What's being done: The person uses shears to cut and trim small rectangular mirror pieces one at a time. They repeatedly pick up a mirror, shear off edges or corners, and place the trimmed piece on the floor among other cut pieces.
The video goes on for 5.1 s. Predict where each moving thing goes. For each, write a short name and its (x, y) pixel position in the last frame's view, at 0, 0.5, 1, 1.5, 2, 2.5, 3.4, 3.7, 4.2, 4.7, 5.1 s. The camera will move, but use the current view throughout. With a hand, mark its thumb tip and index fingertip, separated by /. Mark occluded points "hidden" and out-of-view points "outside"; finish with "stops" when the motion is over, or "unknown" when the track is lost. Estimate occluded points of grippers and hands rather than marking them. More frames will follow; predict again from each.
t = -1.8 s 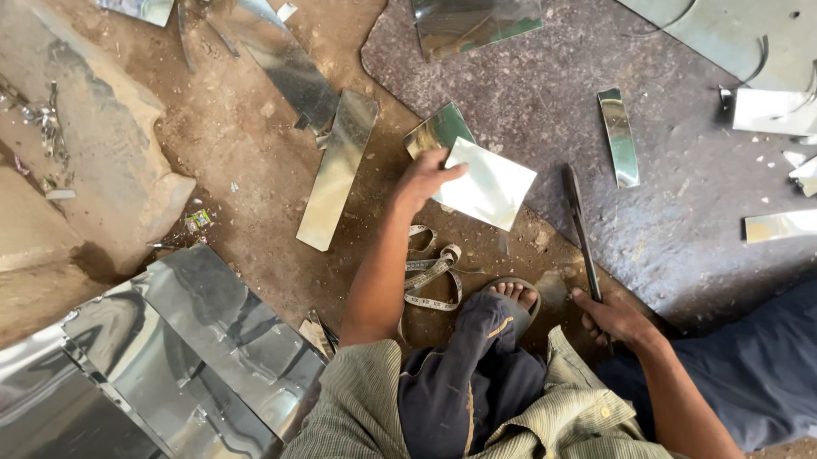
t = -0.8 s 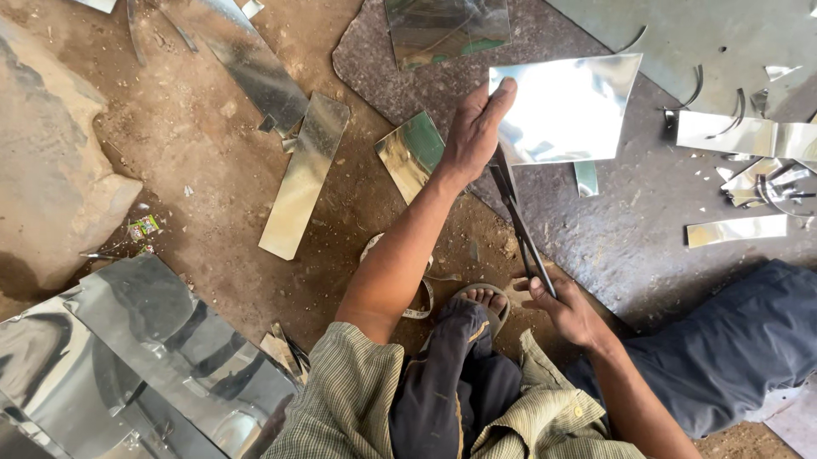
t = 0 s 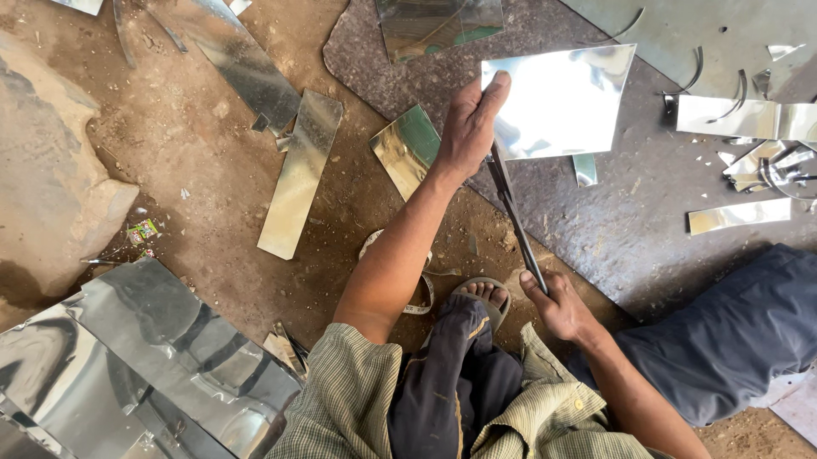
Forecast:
long dark metal shears: (514, 219) (513, 226) (532, 222) (547, 210) (555, 206) (556, 206) (551, 231) (567, 258) stops
rectangular mirror sheet with scribed lines: (555, 102) (554, 112) (486, 33) (516, 59) (521, 63) (521, 65) (499, 69) (560, 108) (577, 142) (541, 156) (515, 161)
left hand: (497, 83)/(512, 104) (502, 85)/(496, 119) (457, 78)/(470, 77) (502, 119)/(511, 120) (514, 127)/(523, 123) (510, 129)/(514, 120) (481, 126)/(505, 123) (512, 159)/(520, 160) (519, 185)/(526, 190) (501, 165)/(515, 152) (490, 217)/(510, 196)
right hand: (524, 273)/(543, 299) (520, 278)/(527, 292) (535, 289)/(519, 274) (531, 270)/(517, 262) (534, 263)/(524, 248) (531, 258)/(538, 278) (557, 283)/(552, 293) (575, 195)/(556, 199) (565, 217)/(573, 220) (637, 201)/(601, 199) (559, 202)/(554, 201)

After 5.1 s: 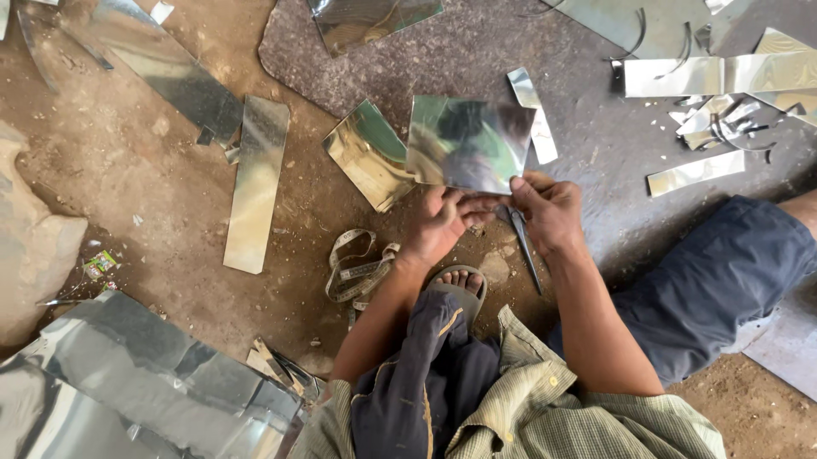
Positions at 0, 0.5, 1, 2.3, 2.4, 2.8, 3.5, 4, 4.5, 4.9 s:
long dark metal shears: (521, 236) (522, 208) (509, 211) (510, 191) (510, 192) (508, 188) (486, 218) stops
rectangular mirror sheet with scribed lines: (468, 144) (427, 136) (426, 106) (454, 93) (454, 91) (448, 89) (486, 80) (488, 84) (490, 86) (494, 91)
left hand: (448, 205)/(467, 181) (437, 159)/(447, 156) (441, 139)/(452, 132) (472, 133)/(483, 130) (471, 133)/(481, 129) (462, 126)/(463, 118) (447, 89)/(459, 115) (452, 95)/(469, 110) (452, 98)/(467, 112) (458, 96)/(477, 88)
right hand: (519, 180)/(515, 179) (534, 251)/(547, 251) (511, 252)/(501, 266) (500, 241)/(495, 241) (501, 241)/(502, 252) (503, 250)/(489, 236) (497, 266)/(491, 250) (496, 267)/(489, 251) (498, 266)/(502, 273) (498, 266)/(492, 259)

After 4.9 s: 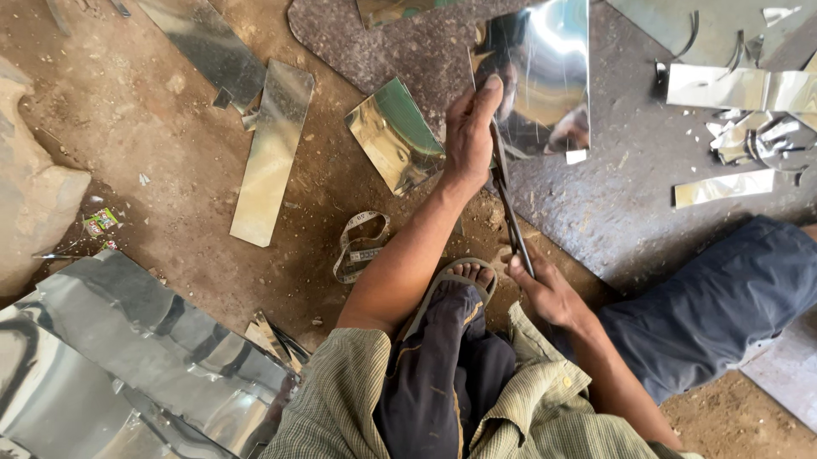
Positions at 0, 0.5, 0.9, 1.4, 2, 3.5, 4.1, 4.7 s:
long dark metal shears: (508, 210) (515, 206) (540, 212) (545, 231) (545, 231) (537, 219) (541, 208) (533, 194)
rectangular mirror sheet with scribed lines: (534, 79) (514, 75) (506, 39) (564, 135) (586, 135) (466, 116) (478, 54) (498, 59)
left hand: (495, 81)/(514, 74) (486, 78)/(502, 96) (468, 56)/(480, 80) (519, 115)/(523, 93) (506, 172)/(507, 185) (470, 154)/(460, 136) (481, 104)/(481, 99) (495, 119)/(489, 95)
right hand: (513, 261)/(505, 254) (512, 249)/(526, 256) (537, 265)/(520, 256) (579, 170)/(571, 177) (588, 179)/(583, 189) (539, 257)/(540, 260) (540, 257)/(533, 253) (525, 235)/(516, 230)

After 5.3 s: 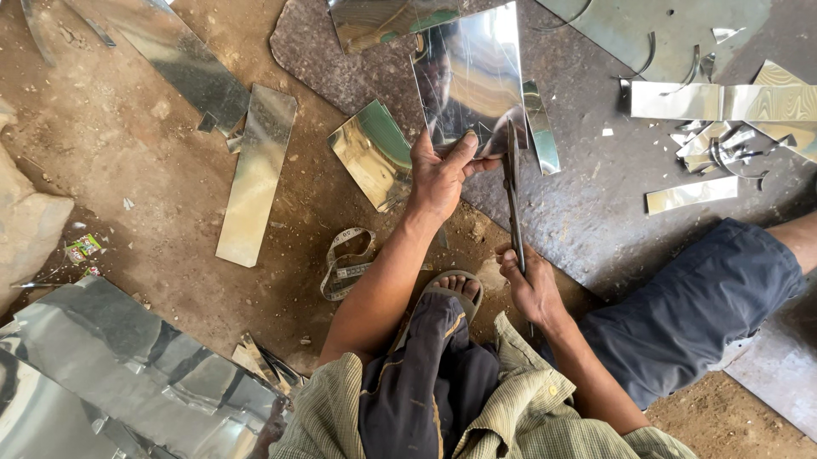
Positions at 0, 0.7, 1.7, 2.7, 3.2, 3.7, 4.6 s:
long dark metal shears: (513, 207) (516, 201) (492, 216) (479, 177) (471, 173) stops
rectangular mirror sheet with scribed lines: (471, 82) (481, 88) (517, 93) (521, 23) (522, 43) (518, 57) (527, 66)
left hand: (472, 138)/(460, 118) (481, 146)/(477, 131) (451, 82)/(469, 101) (435, 8)/(450, 45) (432, 27)/(452, 14) (440, 33)/(452, 67) (453, 51)/(469, 69)
right hand: (507, 250)/(503, 252) (511, 247)/(505, 265) (496, 259)/(488, 249) (485, 218)/(485, 235) (480, 221)/(473, 230) (467, 224)/(468, 230) (472, 218)/(473, 241)

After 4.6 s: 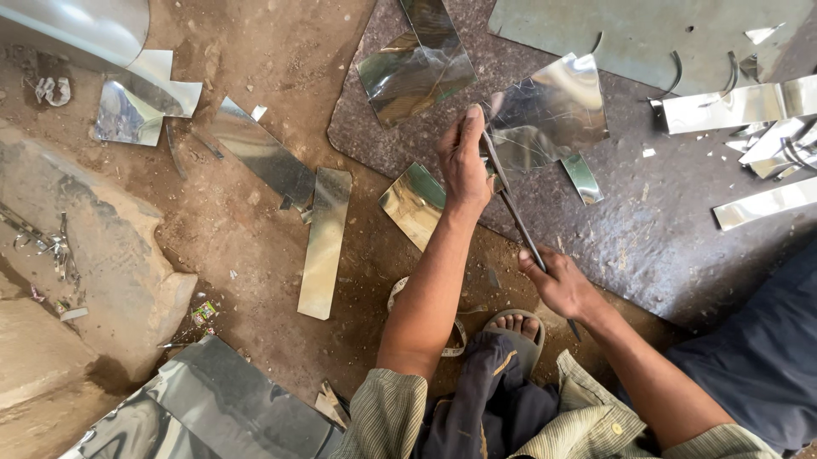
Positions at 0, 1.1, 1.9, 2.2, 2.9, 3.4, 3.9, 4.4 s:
long dark metal shears: (513, 214) (537, 216) (567, 211) (565, 222) (560, 248) (559, 234) (563, 231) (565, 230)
rectangular mirror sheet with scribed lines: (544, 112) (539, 123) (542, 86) (546, 95) (565, 146) (538, 124) stops
left hand: (473, 114)/(491, 124) (527, 101)/(514, 110) (517, 91)/(519, 110) (518, 97)/(527, 104) (549, 141)/(553, 142) (510, 128)/(519, 119) (510, 123)/(521, 110) (514, 122)/(522, 130)
right hand: (523, 256)/(530, 278) (558, 255)/(571, 267) (565, 261)/(564, 290) (565, 267)/(572, 294) (571, 291)/(576, 302) (556, 284)/(555, 303) (558, 278)/(568, 308) (558, 278)/(574, 308)

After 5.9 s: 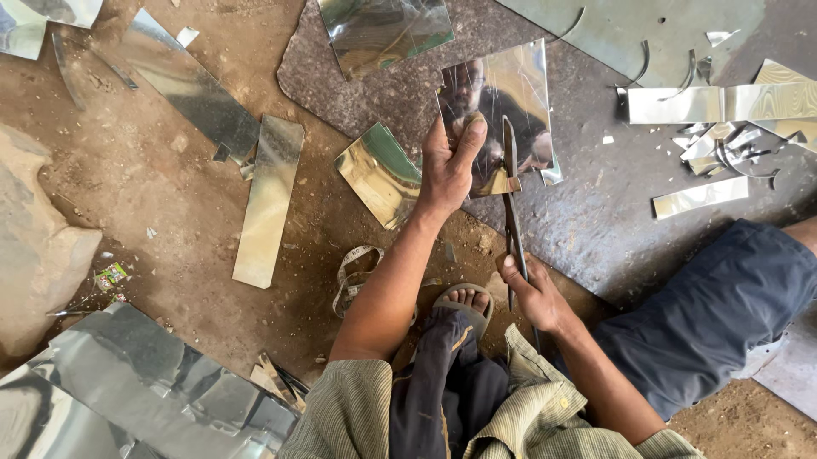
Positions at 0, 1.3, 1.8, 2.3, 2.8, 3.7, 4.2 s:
long dark metal shears: (512, 214) (542, 233) (519, 239) (521, 235) (522, 232) (532, 226) (543, 222)
rectangular mirror sheet with scribed lines: (497, 115) (506, 148) (528, 146) (524, 147) (522, 149) (519, 158) (511, 166)
left hand: (476, 126)/(481, 123) (482, 130)/(462, 124) (495, 149)/(485, 157) (491, 151)/(485, 159) (487, 150)/(482, 158) (495, 159)/(478, 143) (488, 159)/(477, 144)
right hand: (505, 256)/(512, 281) (542, 260)/(520, 274) (502, 242)/(487, 248) (500, 249)/(490, 255) (508, 254)/(507, 266) (519, 230)/(513, 259) (536, 242)/(521, 257)

